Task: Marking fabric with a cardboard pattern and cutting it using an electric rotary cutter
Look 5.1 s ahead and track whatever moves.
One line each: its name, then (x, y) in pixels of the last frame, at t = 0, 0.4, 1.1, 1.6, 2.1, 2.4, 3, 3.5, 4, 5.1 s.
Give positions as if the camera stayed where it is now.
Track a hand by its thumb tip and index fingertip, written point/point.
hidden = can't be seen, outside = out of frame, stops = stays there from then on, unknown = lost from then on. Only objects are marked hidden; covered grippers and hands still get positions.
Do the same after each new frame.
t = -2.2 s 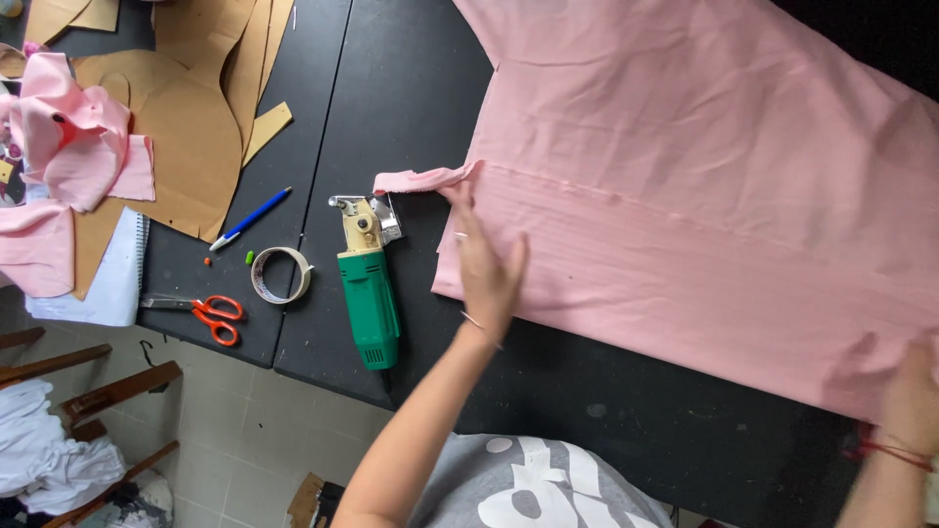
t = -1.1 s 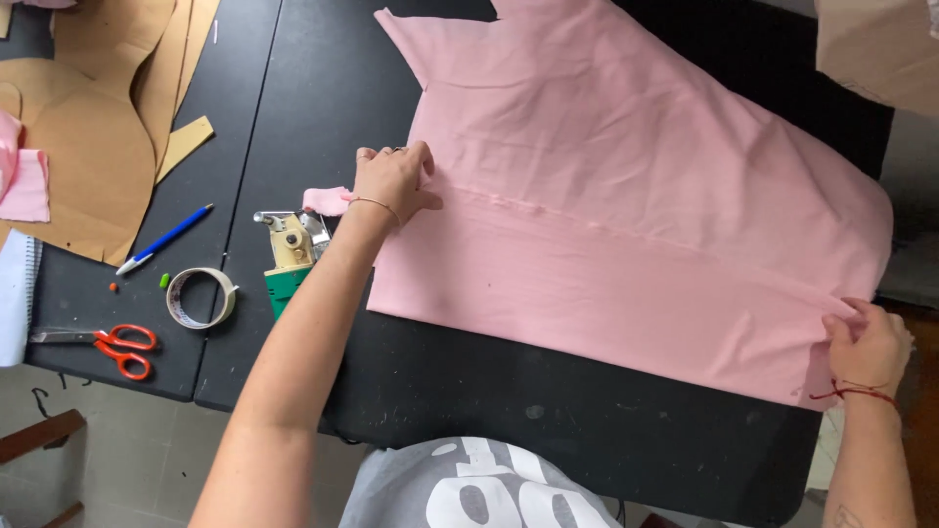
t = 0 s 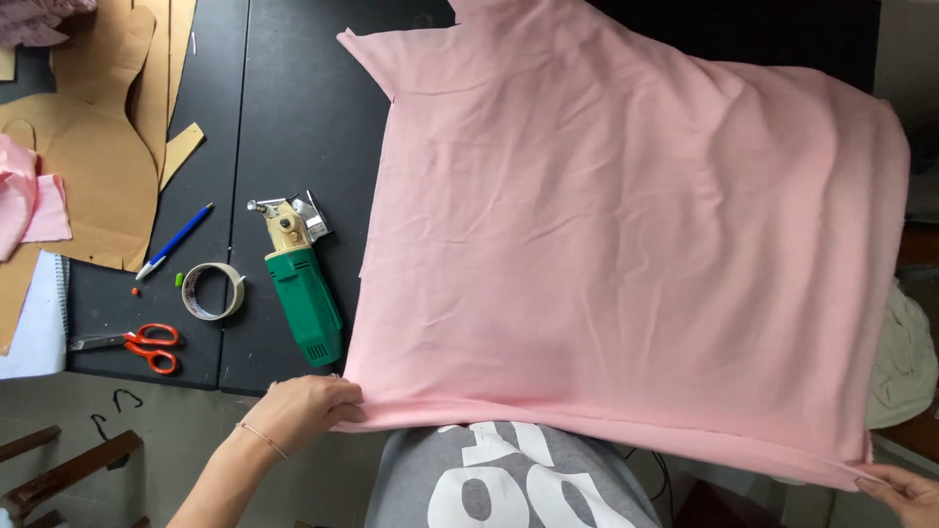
large pink fabric: (624, 235) (619, 196) (609, 202) (627, 193) (601, 164) stops
paddle-shaped cardboard pattern: (94, 158) (94, 158) (94, 158) (94, 158) (94, 158) (94, 158) (94, 158) (94, 158) (79, 131) (465, 256)
blue pen with white cap: (175, 241) (175, 241) (175, 241) (175, 241) (175, 241) (175, 241) (175, 241) (175, 241) (141, 236) (618, 316)
left hand: (353, 408)/(338, 412) (369, 210)/(365, 217) (377, 182)/(370, 191) (407, 192)/(420, 182) (411, 239)/(382, 197) (519, 262)/(513, 218) (413, 322)/(363, 296) (123, 319)/(113, 303) (72, 226)/(88, 232) (373, 269)/(375, 252)
right hand: (861, 476)/(853, 467) (884, 280)/(883, 276) (879, 268)/(881, 262) (835, 253)/(847, 252) (684, 283)/(725, 252) (565, 276)/(590, 233) (552, 304)/(585, 259) (215, 288)/(187, 287) (134, 230)/(115, 226) (638, 295)/(576, 293)

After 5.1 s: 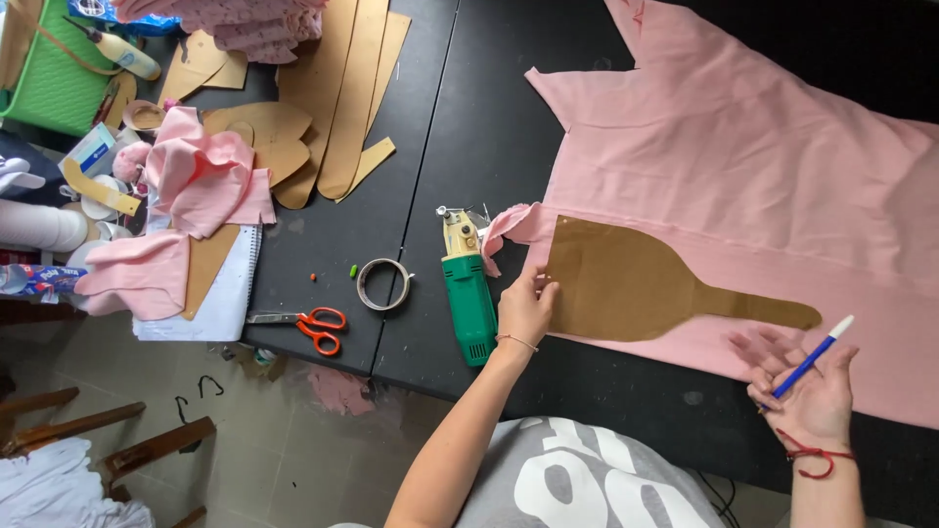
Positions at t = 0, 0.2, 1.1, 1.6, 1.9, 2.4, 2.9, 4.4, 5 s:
blue pen with white cap: (810, 359) (812, 339) (819, 316) (554, 275) (557, 252) (609, 203) (702, 259) (844, 380) (695, 360)
left hand: (551, 287)/(550, 272) (549, 287)/(544, 258) (638, 335)/(616, 274) (626, 336)/(606, 313) (626, 334)/(609, 296) (627, 331)/(612, 275) (637, 327)/(618, 273) (755, 322)/(786, 335) (755, 320)/(763, 318)
right hand: (848, 340)/(760, 332) (787, 327)/(789, 330) (831, 298)/(797, 304) (537, 296)/(535, 293) (542, 273)/(537, 267) (579, 208)/(580, 203) (674, 250)/(676, 245) (824, 359)/(837, 355) (694, 352)/(695, 341)

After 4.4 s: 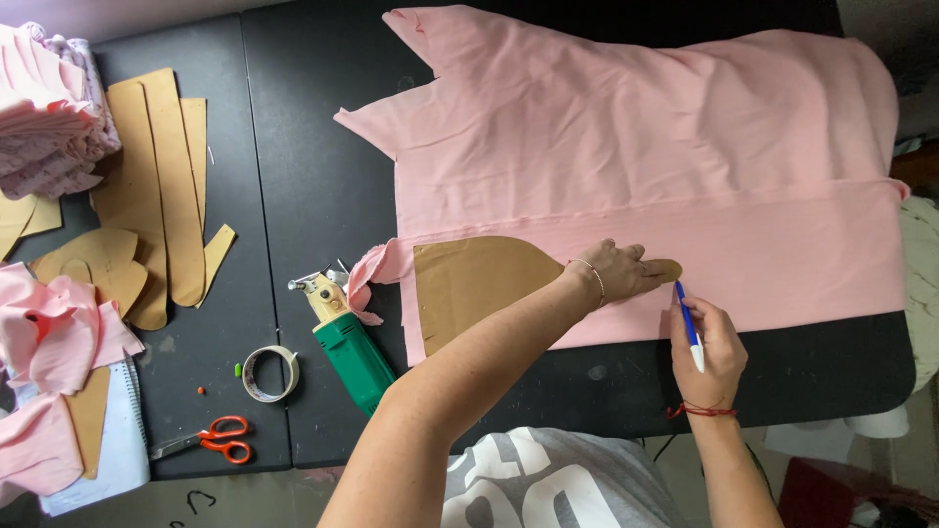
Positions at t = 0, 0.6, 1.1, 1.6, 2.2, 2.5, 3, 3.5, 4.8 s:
paddle-shaped cardboard pattern: (506, 290) (506, 290) (506, 290) (506, 290) (509, 288) (476, 271) (216, 276) (231, 269) (231, 269)
blue pen with white cap: (688, 326) (562, 353) (509, 344) (527, 326) (618, 289) (610, 296) (586, 360) (602, 360) (602, 360)
green electric rotary cutter: (349, 345) (349, 345) (349, 345) (349, 345) (349, 345) (349, 345) (349, 345) (341, 335) (438, 437)
left hand: (627, 280)/(659, 281) (632, 274)/(639, 269) (425, 324)/(433, 329) (427, 333)/(438, 332) (444, 333)/(415, 307) (397, 302)/(397, 303) (220, 370)/(226, 373) (209, 355)/(202, 339) (368, 355)/(361, 363)
right hand: (677, 306)/(683, 299) (561, 341)/(557, 332) (471, 357)/(465, 349) (487, 350)/(483, 344) (607, 310)/(592, 301) (606, 317)/(604, 304) (581, 382)/(575, 361) (321, 388)/(342, 326) (390, 441)/(426, 427)

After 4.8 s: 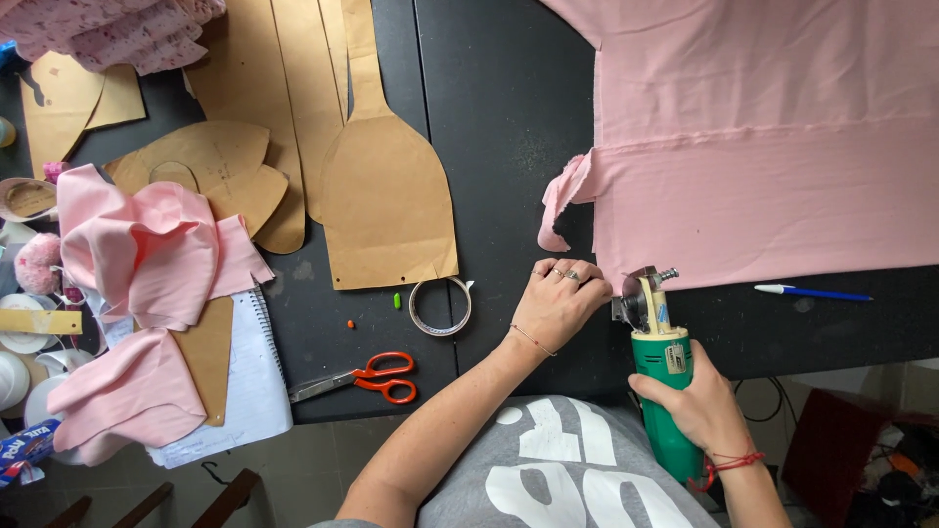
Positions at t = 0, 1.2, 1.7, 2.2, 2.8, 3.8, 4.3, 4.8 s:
green electric rotary cutter: (663, 374) (652, 221) (668, 416) (638, 396) (570, 335) (623, 317) (680, 322) (742, 323)
left hand: (611, 283)/(601, 292) (602, 284)/(591, 288) (571, 218)/(597, 225) (619, 249)/(647, 256) (616, 250)/(643, 251) (621, 249)/(640, 254) (624, 249)/(644, 253) (641, 266)/(633, 239)
right hand: (635, 378)/(659, 363) (606, 228)/(640, 212) (648, 414)/(659, 400) (621, 376)/(638, 381) (565, 299)/(566, 315) (638, 280)/(626, 294) (699, 292)/(671, 303) (747, 291)/(734, 303)

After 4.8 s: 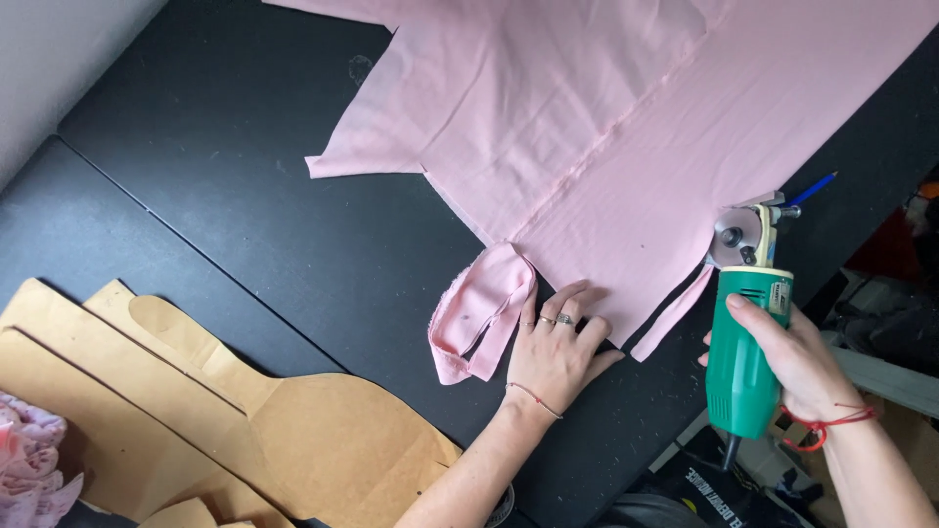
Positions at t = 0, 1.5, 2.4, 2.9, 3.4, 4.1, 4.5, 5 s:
green electric rotary cutter: (748, 323) (786, 181) (841, 170) (895, 154) outside outside outside (916, 15)
left hand: (621, 349)/(595, 334) (623, 330)/(613, 311) (637, 330)/(627, 316) (641, 332)/(658, 320) (641, 332)/(662, 316) (670, 307)/(672, 291) (671, 305)/(669, 293) (665, 307)/(662, 293)
right hand: (732, 299)/(727, 306) (790, 133)/(778, 172) (826, 139)/(806, 175) (875, 125)/(858, 160) (914, 113)/(894, 127) (928, 105)/(903, 98) (920, 88)/(884, 50) (925, 53)/(863, 30)

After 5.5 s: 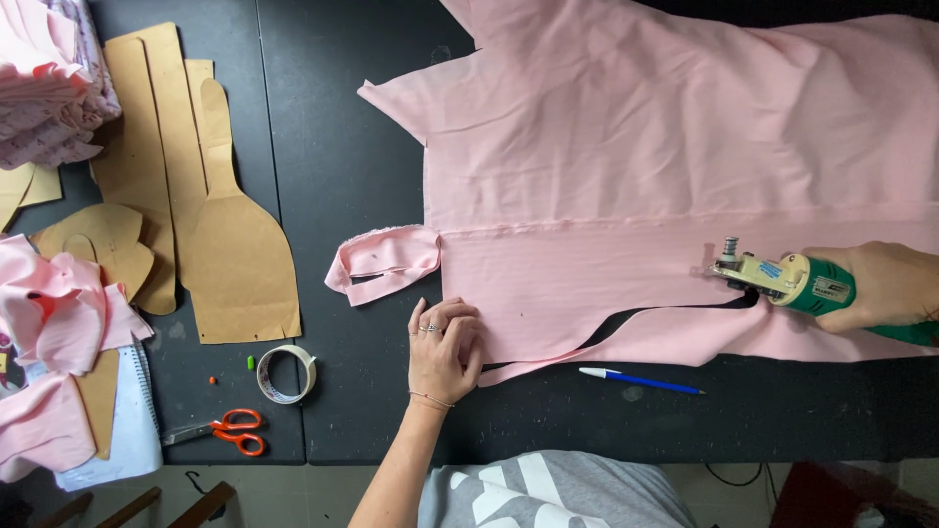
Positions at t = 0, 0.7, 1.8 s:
green electric rotary cutter: (819, 287) (766, 281) (658, 269)
left hand: (477, 341)/(477, 326) (473, 341)/(473, 324) (456, 342)/(456, 333)
right hand: (817, 327)/(787, 269) (773, 320)/(720, 260) (642, 302)/(635, 261)

